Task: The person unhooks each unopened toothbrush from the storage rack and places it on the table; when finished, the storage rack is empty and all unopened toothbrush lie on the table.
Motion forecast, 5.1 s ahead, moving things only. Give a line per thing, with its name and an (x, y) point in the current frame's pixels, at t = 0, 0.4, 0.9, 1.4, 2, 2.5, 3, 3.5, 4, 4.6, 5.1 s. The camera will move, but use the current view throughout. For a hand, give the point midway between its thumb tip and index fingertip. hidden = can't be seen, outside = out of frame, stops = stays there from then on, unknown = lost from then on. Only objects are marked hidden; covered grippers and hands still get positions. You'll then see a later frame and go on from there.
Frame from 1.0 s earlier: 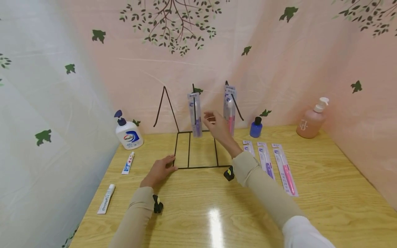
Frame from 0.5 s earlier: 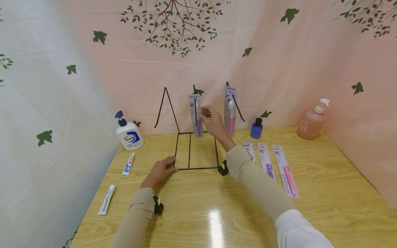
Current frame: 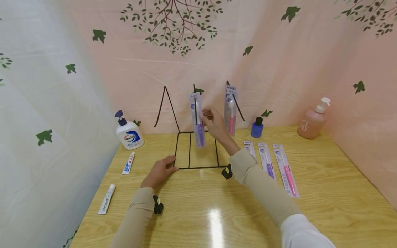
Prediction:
packaged purple toothbrush: (198, 121) (201, 126) (202, 133) (203, 140) (206, 148) (207, 150) (208, 153) (221, 155) (243, 154) (271, 156) (297, 161)
right hand: (202, 114) (204, 118) (204, 125) (206, 131) (207, 139) (208, 141) (209, 144) (224, 146) (246, 144) (273, 144) (298, 148)

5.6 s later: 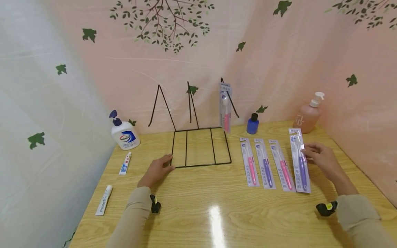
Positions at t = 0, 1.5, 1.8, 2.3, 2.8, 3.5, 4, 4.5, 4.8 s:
packaged pink toothbrush: (226, 108) (226, 108) (226, 108) (226, 108) (226, 108) (226, 109) (226, 113) (227, 119) (229, 122)
right hand: (302, 147) (298, 154) (297, 148) (273, 127) (244, 118) (230, 108) (231, 107) (231, 113) (233, 115)

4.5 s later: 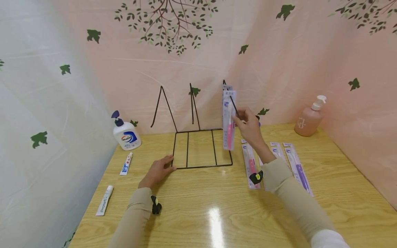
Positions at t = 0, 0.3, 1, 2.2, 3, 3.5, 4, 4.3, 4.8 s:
packaged pink toothbrush: (230, 121) (231, 123) (234, 132) (240, 142) (243, 145) (254, 146) (276, 147) (290, 149) (308, 158)
right hand: (233, 115) (235, 117) (239, 125) (246, 136) (249, 139) (261, 139) (282, 140) (296, 142) (312, 146)

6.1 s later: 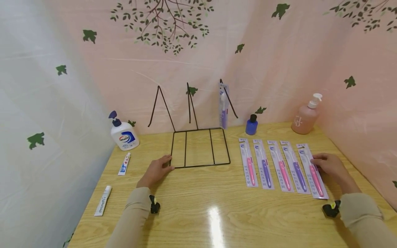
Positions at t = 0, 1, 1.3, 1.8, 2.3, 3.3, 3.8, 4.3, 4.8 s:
packaged purple toothbrush: (224, 107) (224, 107) (224, 107) (224, 107) (224, 107) (225, 113) (228, 118) (229, 122) (231, 129)
right hand: (312, 159) (292, 132) (270, 123) (245, 114) (230, 106) (230, 103) (232, 107) (234, 113) (236, 119)

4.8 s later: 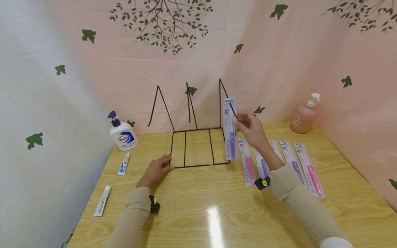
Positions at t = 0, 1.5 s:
packaged purple toothbrush: (231, 129) (242, 143)
right hand: (235, 119) (248, 133)

